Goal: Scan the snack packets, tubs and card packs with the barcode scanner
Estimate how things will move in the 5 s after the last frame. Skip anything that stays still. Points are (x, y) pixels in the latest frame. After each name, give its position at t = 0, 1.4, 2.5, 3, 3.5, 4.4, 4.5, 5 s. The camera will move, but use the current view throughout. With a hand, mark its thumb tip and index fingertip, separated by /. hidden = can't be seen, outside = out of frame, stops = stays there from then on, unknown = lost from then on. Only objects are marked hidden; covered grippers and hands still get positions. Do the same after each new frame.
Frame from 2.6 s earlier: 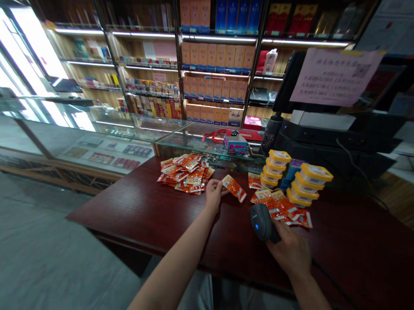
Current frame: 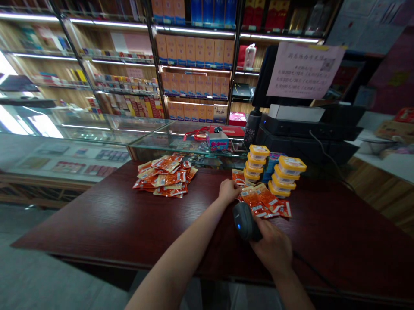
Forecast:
orange snack packet: (248, 195) (218, 193) (136, 174) hidden hidden hidden hidden hidden
orange snack packet: hidden (242, 198) (242, 198) (242, 198) (242, 198) (245, 196) (245, 196) (215, 186)
left hand: (240, 189)/(239, 192) (208, 184)/(206, 187) (127, 174)/(127, 175) unknown
right hand: (254, 232)/(252, 219) (244, 231)/(242, 218) (256, 234)/(251, 222) (255, 234)/(251, 222) (255, 234)/(250, 223) (257, 234)/(252, 222) (256, 234)/(252, 222) (255, 233)/(250, 220)

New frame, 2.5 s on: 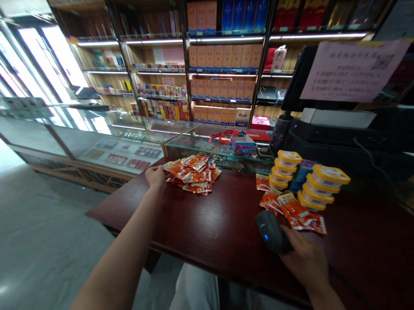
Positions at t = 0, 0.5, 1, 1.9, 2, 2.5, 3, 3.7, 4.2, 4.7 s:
dark grey barcode scanner: (271, 232) (271, 232) (271, 232) (271, 230) (272, 230) (270, 228) (275, 220) (270, 226) stops
orange snack packet: (270, 201) (270, 201) (270, 201) (272, 200) (272, 200) (243, 186) (247, 188) (242, 188) (185, 160) (179, 167)
right hand: (284, 241)/(279, 227) (283, 241)/(278, 228) (283, 241)/(278, 228) (285, 241)/(280, 228) (284, 241)/(279, 228) (283, 240)/(277, 225) (272, 234)/(270, 220) (280, 236)/(279, 225) stops

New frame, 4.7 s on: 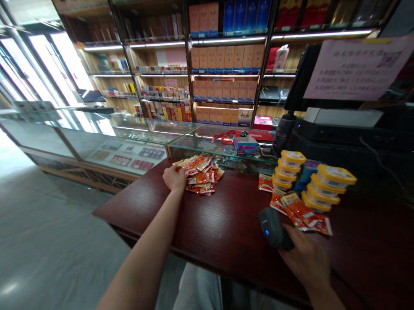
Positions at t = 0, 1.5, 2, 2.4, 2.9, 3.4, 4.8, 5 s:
dark grey barcode scanner: (273, 229) (272, 227) (272, 226) (272, 227) (283, 216) (283, 215) (271, 228) (272, 227)
orange snack packet: (266, 183) (266, 183) (260, 180) (254, 183) (253, 186) (253, 185) (200, 159) (202, 159)
left hand: (184, 168)/(181, 168) (262, 187)/(259, 188) (259, 187)/(250, 182) (254, 192)/(250, 190) (250, 195)/(250, 194) (250, 195)/(250, 195) (197, 162)/(196, 160) (197, 162)/(197, 160)
right hand: (283, 238)/(281, 227) (285, 240)/(281, 226) (285, 239)/(280, 225) (284, 240)/(279, 226) (278, 226)/(280, 215) (278, 224)/(278, 213) (281, 239)/(278, 225) (281, 238)/(278, 225)

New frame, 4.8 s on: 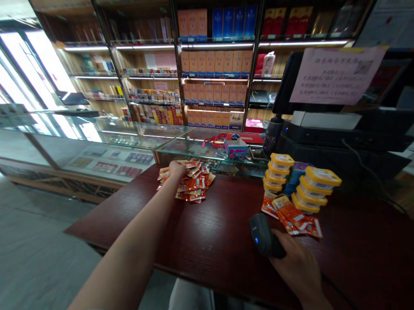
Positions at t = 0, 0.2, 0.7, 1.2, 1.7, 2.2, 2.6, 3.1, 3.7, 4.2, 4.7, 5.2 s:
dark grey barcode scanner: (264, 236) (265, 235) (265, 234) (283, 238) (286, 240) (282, 232) (275, 232) (277, 231) (274, 238) stops
orange snack packet: (269, 204) (269, 204) (269, 204) (269, 204) (271, 202) (247, 196) (246, 196) (244, 196) (194, 164) (171, 174) hidden hidden
left hand: (186, 168)/(186, 166) (186, 169)/(187, 166) (211, 175)/(213, 171) (261, 206)/(260, 201) (266, 209)/(258, 203) (251, 205)/(247, 196) (252, 207)/(249, 197) (248, 206)/(247, 195) (193, 172)/(191, 172) (173, 175)/(169, 176) unknown
right hand: (274, 246)/(270, 232) (274, 246)/(271, 232) (275, 246)/(271, 232) (293, 250)/(292, 235) (298, 254)/(294, 237) (283, 249)/(282, 232) (273, 247)/(271, 235) (283, 244)/(281, 233) (284, 248)/(281, 235) (284, 248)/(280, 236) stops

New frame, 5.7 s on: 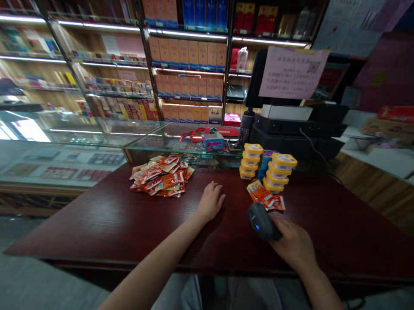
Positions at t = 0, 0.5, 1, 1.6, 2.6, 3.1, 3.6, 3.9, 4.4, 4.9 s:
dark grey barcode scanner: (261, 222) (276, 222) (261, 218) (242, 210) (242, 217) (241, 216) (241, 218) (241, 218) (242, 218) (240, 213)
orange snack packet: (259, 192) (258, 191) (235, 193) (221, 190) (209, 176) (165, 165) (164, 166) (169, 165) hidden hidden
left hand: (224, 195)/(224, 188) (252, 187)/(248, 184) (224, 186)/(224, 185) (211, 183)/(213, 183) (194, 174)/(194, 174) (156, 161)/(156, 164) (155, 163)/(155, 162) (163, 165)/(163, 163) (221, 190)/(217, 187) (211, 184)/(212, 186)
right hand: (273, 232)/(267, 218) (287, 232)/(280, 221) (270, 229)/(265, 217) (242, 221)/(241, 211) (251, 223)/(247, 214) (249, 223)/(247, 214) (249, 223)/(247, 214) (249, 224)/(247, 215) (252, 225)/(249, 215) (248, 221)/(244, 210)

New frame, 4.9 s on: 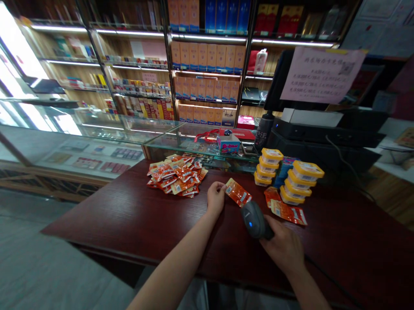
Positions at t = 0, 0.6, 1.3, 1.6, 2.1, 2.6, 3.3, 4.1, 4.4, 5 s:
dark grey barcode scanner: (256, 220) (254, 216) (254, 224) (254, 224) (254, 224) (254, 224) (280, 233) (297, 233) (277, 224) (262, 229)
orange snack packet: (237, 192) (236, 190) (220, 173) (180, 158) (169, 165) (169, 166) hidden hidden hidden hidden
orange snack packet: (289, 213) (289, 213) (289, 213) (289, 213) (289, 213) (289, 213) (289, 213) (278, 206) (255, 203) (243, 201)
left hand: (225, 187)/(226, 188) (225, 185)/(226, 187) (209, 168)/(209, 171) (169, 153)/(170, 154) (161, 169)/(159, 169) (166, 166)/(164, 165) (235, 186)/(236, 184) (268, 209)/(271, 199) (246, 205)/(247, 197) (233, 194)/(232, 191)
right hand: (265, 231)/(261, 218) (258, 229)/(256, 220) (263, 231)/(260, 222) (264, 231)/(260, 222) (264, 232)/(260, 222) (262, 232)/(260, 223) (294, 246)/(286, 229) (308, 246)/(304, 234) (289, 236)/(284, 223) (271, 242)/(264, 230)

